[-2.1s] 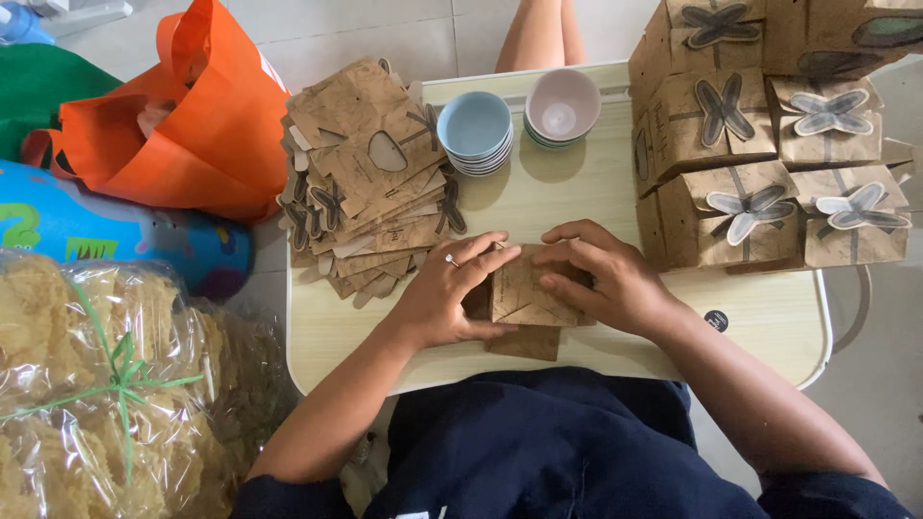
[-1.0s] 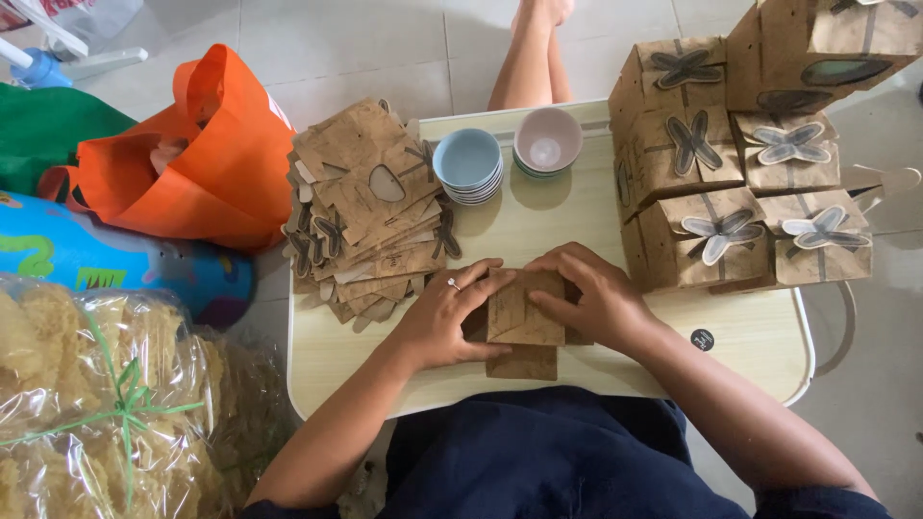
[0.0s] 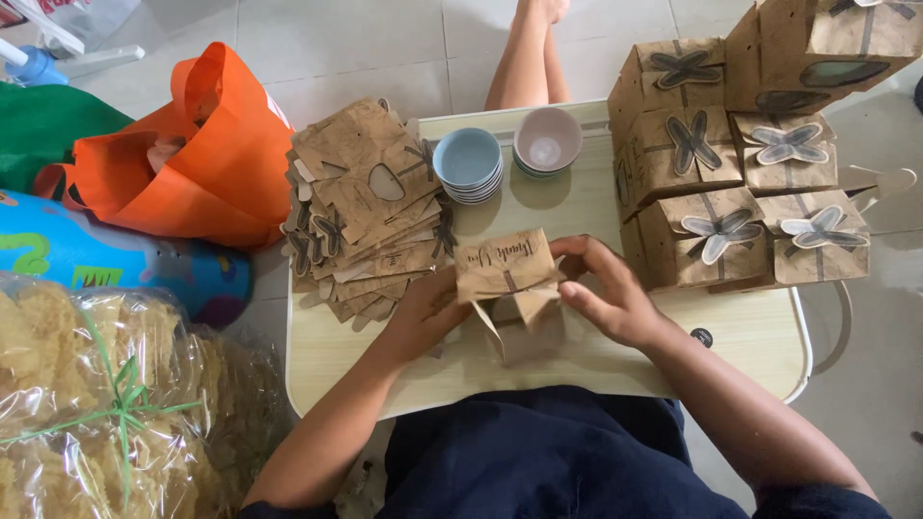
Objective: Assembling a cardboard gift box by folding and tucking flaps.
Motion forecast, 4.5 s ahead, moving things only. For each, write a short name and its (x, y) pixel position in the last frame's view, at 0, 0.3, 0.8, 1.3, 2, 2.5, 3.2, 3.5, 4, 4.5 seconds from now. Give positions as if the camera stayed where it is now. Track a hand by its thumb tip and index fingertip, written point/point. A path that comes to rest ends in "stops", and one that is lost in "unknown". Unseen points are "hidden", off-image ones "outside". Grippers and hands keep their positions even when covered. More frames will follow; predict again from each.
brown cardboard gift box: (508, 285) (514, 286) (499, 278) (522, 283) (517, 288) (509, 274) (520, 259) (518, 254) (512, 261) (531, 298)
left hand: (479, 300)/(494, 284) (478, 297)/(471, 234) (445, 285)/(447, 241) (467, 290)/(479, 265) (473, 301)/(474, 300) (461, 290)/(474, 292) (513, 332)/(503, 314) (508, 306)/(502, 266) (510, 313)/(492, 300) (538, 356)/(531, 332)
right hand: (557, 287)/(544, 248) (565, 267)/(557, 230) (562, 272)/(575, 221) (529, 301)/(522, 252) (563, 286)/(557, 271) (554, 267)/(544, 245) (560, 274)/(561, 286) (543, 297)/(534, 295) (520, 306)/(520, 307) (539, 279)/(532, 251)

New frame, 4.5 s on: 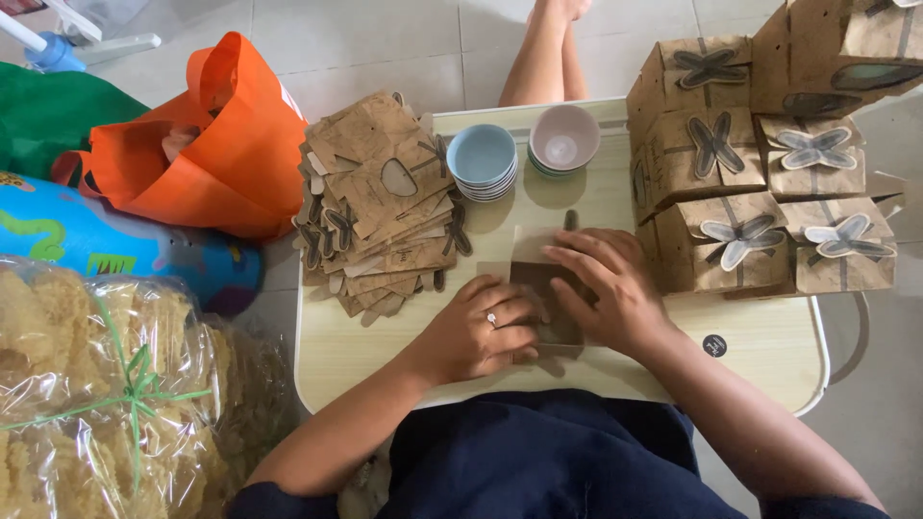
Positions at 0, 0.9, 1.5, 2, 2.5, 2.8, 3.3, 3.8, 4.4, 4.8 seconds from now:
brown cardboard gift box: (542, 300) (540, 358) (546, 308) (535, 301) (522, 293) (521, 295) (524, 291) stops
small blue bowl: (480, 154) (480, 154) (480, 154) (480, 154) (480, 154) (480, 154) (476, 156) (478, 155) (528, 342) (568, 336)
left hand: (548, 359)/(541, 334) (514, 326)/(504, 319) (493, 310)/(511, 284) (494, 297)/(495, 258) (476, 273)/(481, 260) (469, 273)/(479, 265) (472, 271)/(478, 261) (455, 301)/(451, 259) (541, 397)/(508, 304) (544, 361)/(513, 290)
right hand: (551, 281)/(545, 253) (534, 318)/(530, 312) (565, 268)/(566, 247) (550, 283)/(548, 273) (545, 304)/(542, 296) (536, 225)/(567, 261) (508, 182)/(516, 180) (498, 189)/(501, 187) (579, 356)/(561, 344) (579, 310)/(579, 307)

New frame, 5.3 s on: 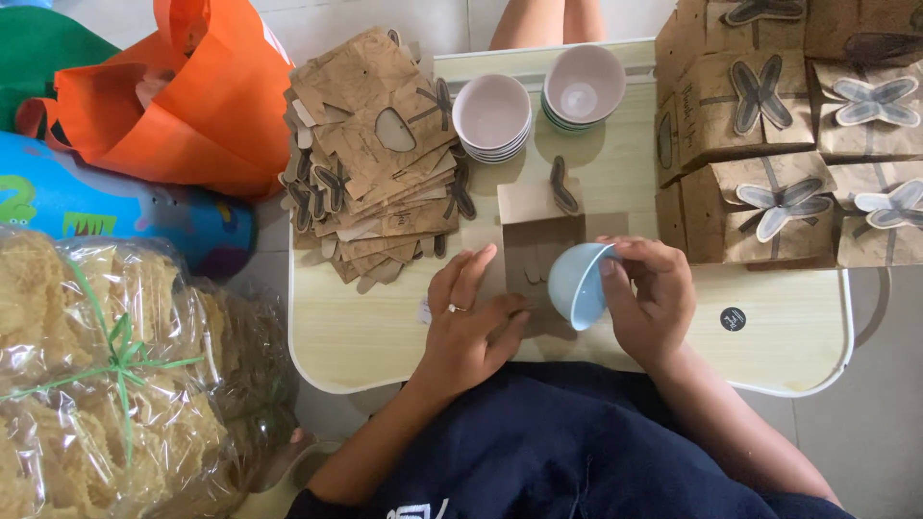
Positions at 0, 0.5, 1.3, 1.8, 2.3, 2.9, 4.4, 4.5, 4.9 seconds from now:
brown cardboard gift box: (539, 259) (547, 272) (544, 280) stops
small blue bowl: (581, 284) (574, 271) (545, 283) stops
left hand: (527, 312)/(521, 301) (533, 325)/(530, 307) (517, 315)/(503, 274) stops
right hand: (603, 261)/(620, 251) (606, 258)/(613, 247) (571, 274)/(562, 265) stops

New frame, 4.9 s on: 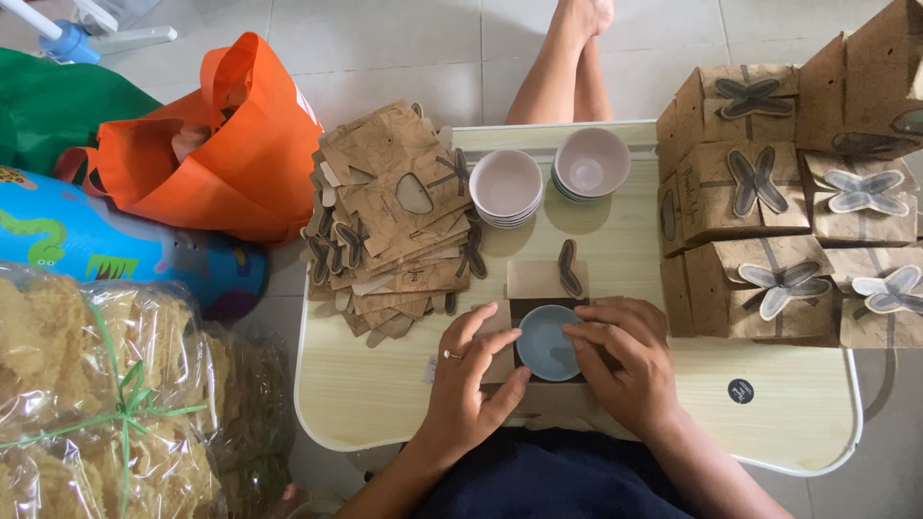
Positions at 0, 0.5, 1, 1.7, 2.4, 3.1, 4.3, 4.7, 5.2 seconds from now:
left hand: (527, 370)/(517, 332) (527, 370)/(517, 333) (527, 371)/(517, 332) (510, 366)/(497, 321) (500, 364)/(482, 330) (493, 366)/(493, 337) stops
right hand: (578, 336)/(569, 328) (578, 334)/(569, 327) (578, 335)/(569, 329) (601, 322)/(593, 312) (585, 319)/(603, 287) (562, 336)/(574, 288) (562, 261)/(561, 246) (524, 254)/(531, 253) (517, 245)/(525, 230)

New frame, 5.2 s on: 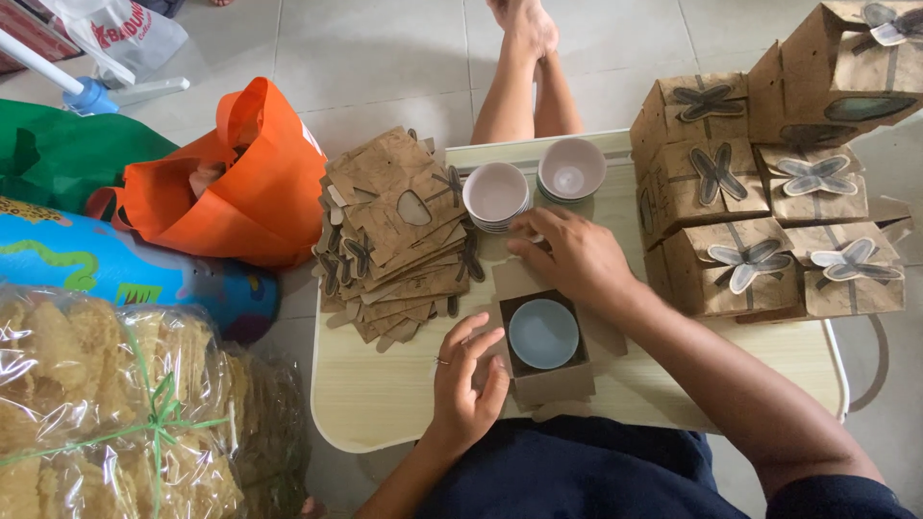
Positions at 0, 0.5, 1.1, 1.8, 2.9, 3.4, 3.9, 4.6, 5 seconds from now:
left hand: (496, 358)/(497, 333) (500, 356)/(497, 327) (491, 354)/(488, 332) (490, 364)/(487, 328) (549, 389)/(543, 342) (539, 369)/(524, 368) (534, 368)/(525, 361) (541, 371)/(528, 361) (543, 371)/(529, 360)
right hand: (512, 244)/(519, 231) (590, 303)/(590, 271) (583, 313)/(576, 284) (625, 292)/(611, 294) (574, 325)/(558, 310) (585, 313)/(575, 301) (583, 311)/(589, 268) (565, 352)/(557, 314) (564, 344)/(562, 328)

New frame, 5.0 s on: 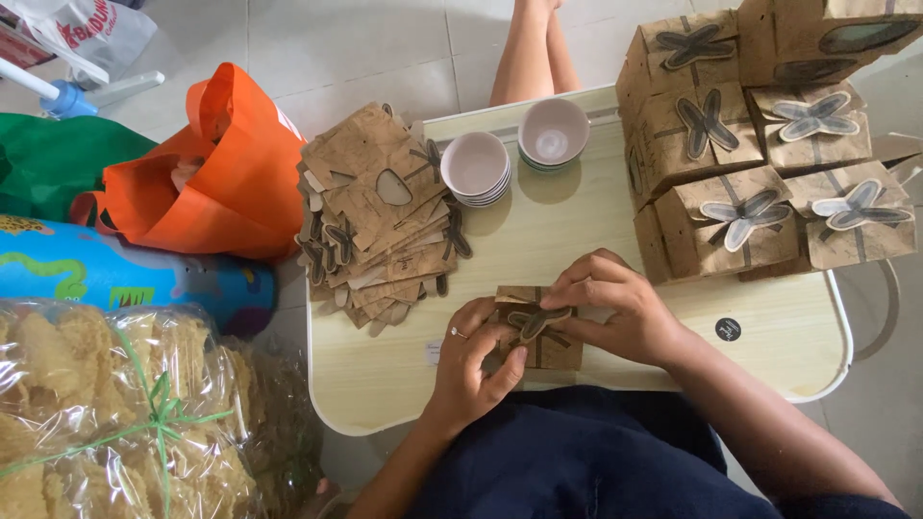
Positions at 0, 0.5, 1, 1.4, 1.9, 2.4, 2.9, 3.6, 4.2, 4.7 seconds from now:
brown cardboard gift box: (538, 327) (539, 328) (546, 329) (528, 325) (516, 325) (517, 323) (527, 324) (531, 326) (537, 333) (539, 332)
left hand: (528, 348)/(516, 338) (522, 352)/(514, 332) (545, 336)/(539, 328) (494, 320)/(494, 317) (473, 313)/(478, 307) (468, 307)/(474, 305) (516, 320)/(505, 318) (508, 316)/(506, 319) (520, 328)/(520, 319) (521, 327)/(518, 303)
right hand: (550, 319)/(546, 304) (550, 322)/(549, 309) (556, 306)/(552, 296) (556, 306)/(551, 295) (554, 308)/(551, 300) (554, 303)/(553, 296) (548, 318)/(549, 313) (545, 331)/(548, 324) (551, 329)/(548, 315) (551, 323)/(549, 324)

